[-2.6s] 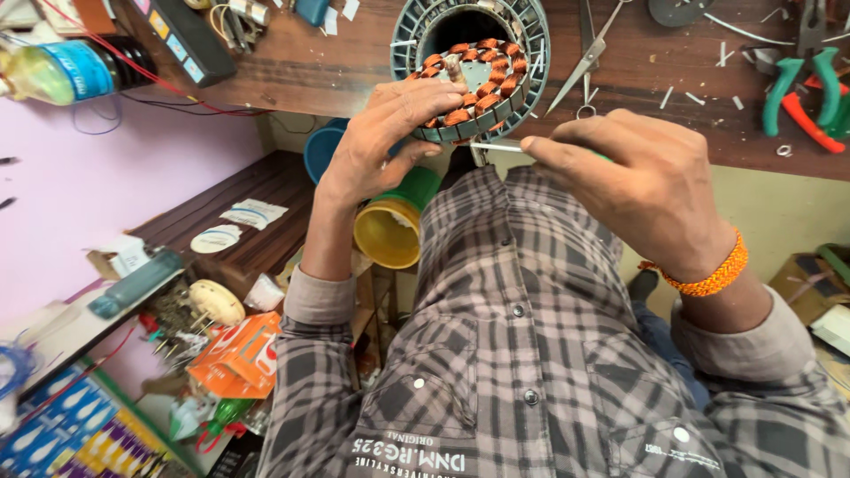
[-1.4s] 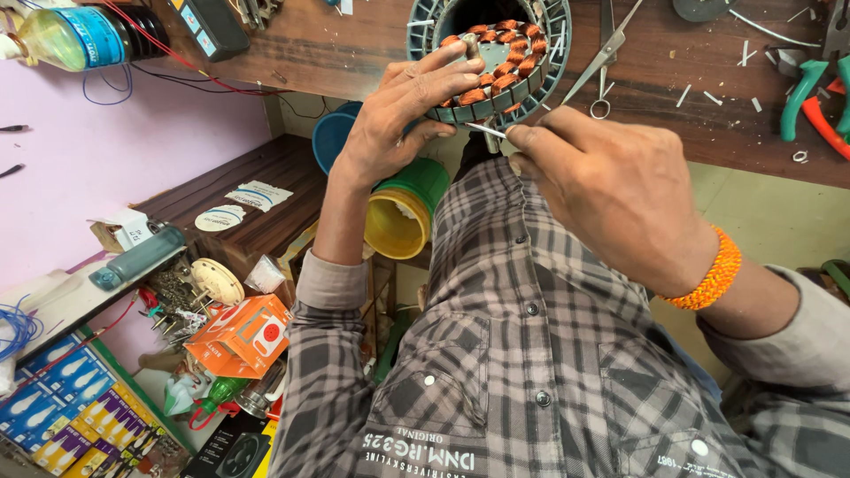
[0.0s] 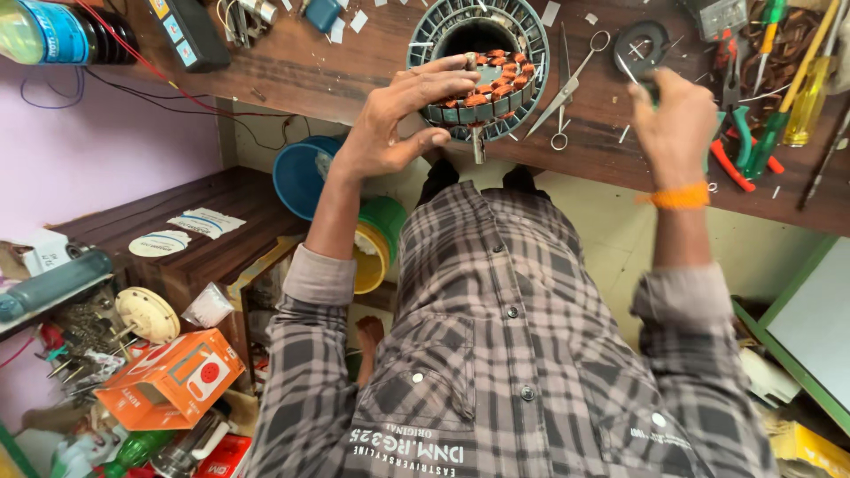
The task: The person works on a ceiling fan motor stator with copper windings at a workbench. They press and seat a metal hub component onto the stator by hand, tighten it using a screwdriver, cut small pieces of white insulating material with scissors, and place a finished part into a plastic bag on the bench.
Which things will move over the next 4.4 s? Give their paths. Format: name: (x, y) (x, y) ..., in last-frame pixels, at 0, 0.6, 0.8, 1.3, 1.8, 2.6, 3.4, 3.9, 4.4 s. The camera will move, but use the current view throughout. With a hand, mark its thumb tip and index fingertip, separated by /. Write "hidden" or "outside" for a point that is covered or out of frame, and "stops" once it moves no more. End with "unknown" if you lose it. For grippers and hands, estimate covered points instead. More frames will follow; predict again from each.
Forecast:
small green-handled screwdriver: (639, 84) (617, 56) stops
steel scissors: (568, 88) (568, 88) (568, 88) (568, 88) (568, 88) (568, 88) (689, 61) (471, 140) (458, 154)
small white insulating paper piece: hidden hidden hidden (392, 54) (437, 52) hidden hidden hidden hidden
left hand: (454, 141)/(466, 88) (465, 129)/(480, 77) (474, 131)/(486, 83) (448, 113)/(432, 63) (456, 93)/(446, 41) (408, 97)/(408, 89) (294, 11)/(310, 18) (458, 46)/(468, 44) (445, 33)/outside
right hand: (636, 85)/(650, 68) (486, 130)/(485, 63) (504, 134)/(496, 74) (519, 147)/(537, 99) (578, 199)/(579, 190) (584, 103)/(592, 36) (677, 77)/(724, 33) (493, 134)/(508, 113) (478, 170)/(482, 124)

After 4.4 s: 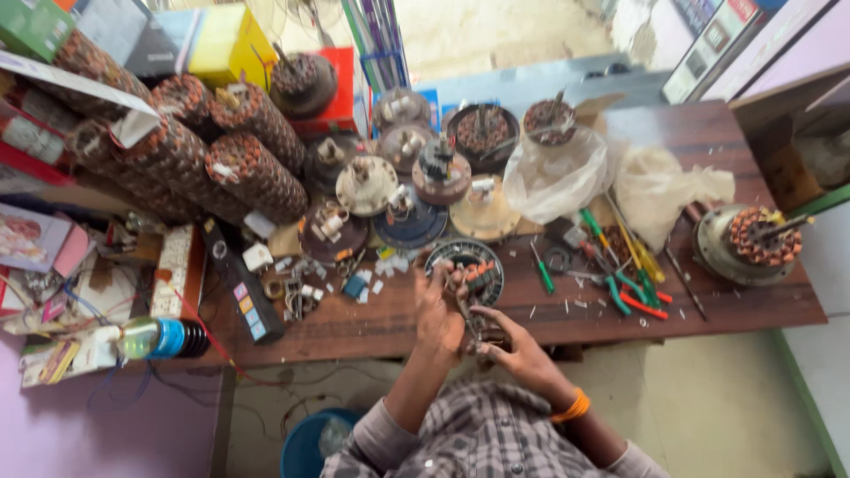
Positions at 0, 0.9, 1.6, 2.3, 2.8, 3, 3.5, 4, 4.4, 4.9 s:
steel scissors: (469, 323) (480, 335) (481, 334) (479, 335) (536, 295) (519, 316) (518, 324) (489, 313) (472, 339) (473, 338)
small white insulating paper piece: hidden (464, 304) (464, 302) (461, 302) (474, 335) (476, 349) (493, 349) (464, 322) (453, 307) (454, 308)
left hand: (439, 267)/(432, 252) (461, 296)/(462, 299) (461, 292)/(463, 295) (458, 290)/(460, 295) (479, 344)/(479, 290) (486, 359)/(483, 307) (490, 360)/(490, 348) (461, 319)/(461, 312) (448, 301)/(451, 297) (450, 301)/(453, 299)
right hand: (483, 348)/(475, 316) (498, 416)/(476, 386) (502, 410)/(484, 387) (503, 406)/(503, 400) (505, 345)/(506, 318) (497, 361)/(497, 345) (497, 358)/(504, 348) (492, 372)/(484, 351) (494, 417)/(478, 391) (497, 415)/(482, 392)

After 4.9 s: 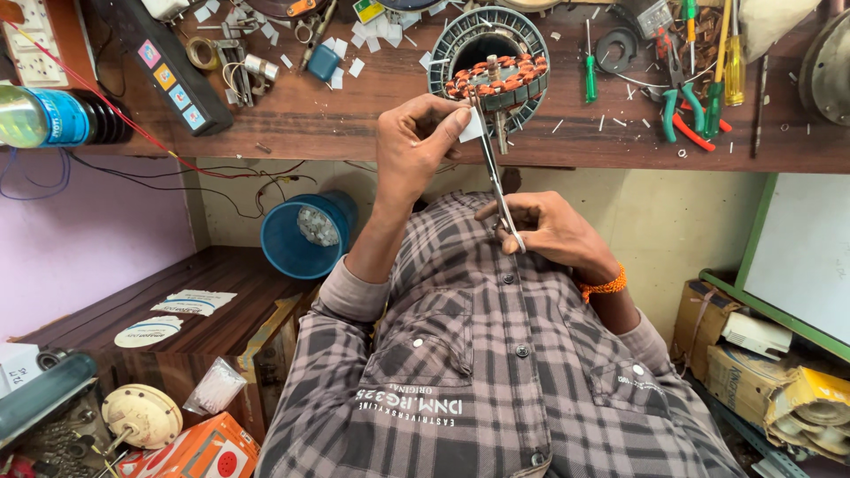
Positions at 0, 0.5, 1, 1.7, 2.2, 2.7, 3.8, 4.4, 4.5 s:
steel scissors: (493, 174) (493, 176) (537, 164) (486, 188) (491, 191) (566, 143) (566, 125) stops
small white insulating paper piece: (470, 126) (467, 127) (437, 88) (468, 136) (474, 139) (451, 142) (508, 206) (500, 180) (499, 174)
left hand: (464, 113)/(468, 108) (461, 112)/(465, 111) (431, 99)/(430, 88) (457, 128)/(460, 116) (462, 131)/(466, 124) (443, 152)/(437, 121) (499, 204)/(504, 198) (493, 186)/(490, 179) (498, 186)/(496, 173)
right hand: (498, 251)/(483, 222) (499, 246)/(492, 229) (509, 233)/(504, 214) (493, 261)/(484, 228) (501, 256)/(499, 235) (554, 178)/(567, 161) (513, 210)/(516, 203) (503, 179)/(507, 176) (507, 173)/(513, 169)

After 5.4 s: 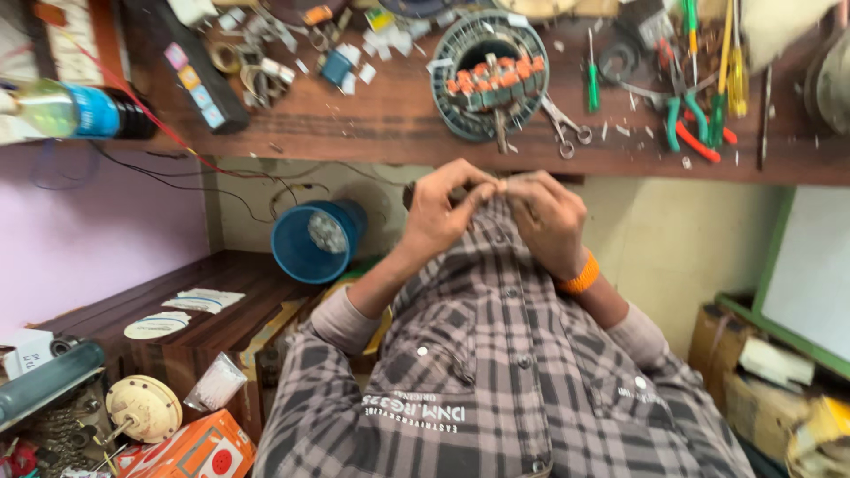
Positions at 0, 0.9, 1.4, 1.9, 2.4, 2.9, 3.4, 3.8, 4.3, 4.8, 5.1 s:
copper-wound fan stator with shaft: (495, 82) (495, 82) (495, 82) (495, 82) (498, 84) (491, 63) stops
small white insulating paper piece: (501, 186) (501, 179) (507, 204) (501, 186) (560, 125) (525, 50) (522, 66) (522, 67) (520, 73) (508, 70) (510, 79)
left hand: (489, 190)/(491, 185) (493, 182)/(489, 178) (496, 224)/(505, 195) (497, 193)/(497, 182) (496, 105)/(503, 49) (495, 82)/(491, 7) (503, 83)/(514, 32) (503, 84)/(509, 36) (505, 85)/(511, 38) (510, 85)/(517, 32) (499, 88)/(509, 41)
right hand: (507, 190)/(506, 183) (505, 176)/(505, 171) (513, 197)/(515, 193) (511, 186)/(510, 190) (569, 122)/(573, 118) (534, 54)/(531, 46) (537, 60)/(535, 57) (537, 57)/(536, 56) (532, 67)/(530, 62) (523, 70)/(519, 60) (519, 81)/(524, 73)

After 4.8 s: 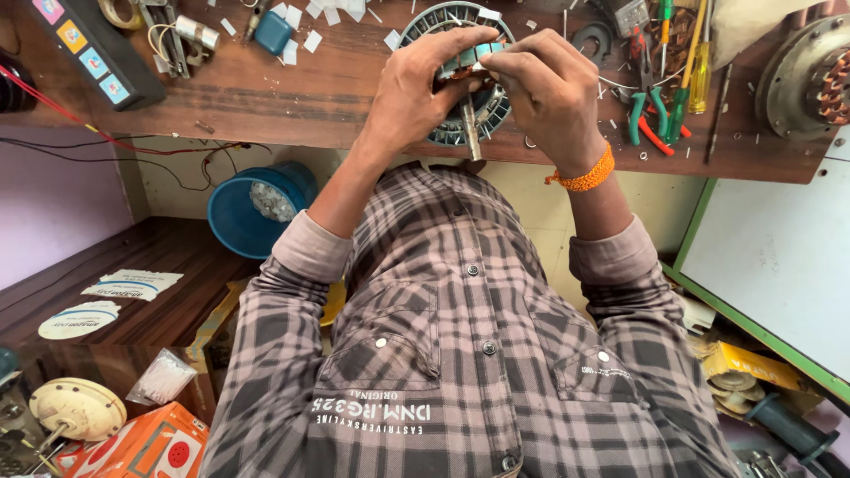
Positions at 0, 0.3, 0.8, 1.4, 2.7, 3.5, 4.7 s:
copper-wound fan stator with shaft: (465, 61) (466, 64) (470, 67) (480, 64) (467, 113) stops
small white insulating paper piece: (479, 66) (482, 77) (483, 81) (493, 76) hidden (475, 135) hidden
left hand: (481, 81)/(493, 24) (469, 84)/(482, 30) (472, 86)/(487, 46) (486, 82)/(492, 43) (433, 142)/(470, 95) (464, 150)/(470, 82) (480, 138)/(455, 104)
right hand: (496, 67)/(493, 58) (491, 79)/(498, 72) (503, 85)/(494, 76) (511, 94)/(495, 71) (493, 148)/(481, 90) (484, 144)/(489, 95) (475, 132)/(485, 94)

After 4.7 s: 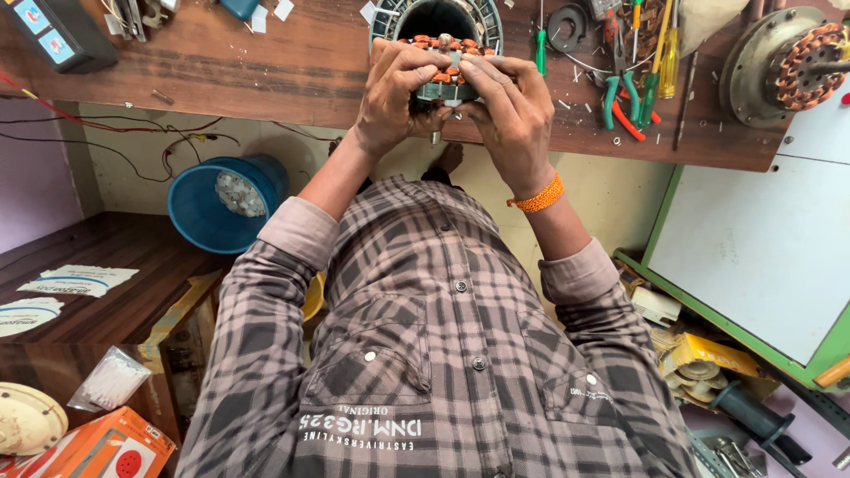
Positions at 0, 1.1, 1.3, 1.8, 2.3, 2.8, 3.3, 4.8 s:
copper-wound fan stator with shaft: (445, 74) (445, 74) (451, 72) (454, 74) (447, 70) (445, 70) (452, 73) (462, 75)
small green-handled screwdriver: (541, 37) (541, 37) (541, 37) (541, 37) (541, 37) (541, 37) (632, 49) (480, 118)
left hand: (459, 111)/(434, 72) (461, 108)/(437, 75) (464, 108)/(441, 75) (473, 108)/(448, 76) (460, 110)/(447, 73) (452, 106)/(443, 78) (440, 117)/(452, 71) (465, 117)/(468, 74)
right hand: (455, 103)/(465, 59) (466, 102)/(469, 61) (472, 101)/(474, 61) (473, 103)/(480, 64) (563, 85)/(552, 73) (528, 65)/(545, 56) (673, 51)/(649, 38) (489, 124)/(516, 118)

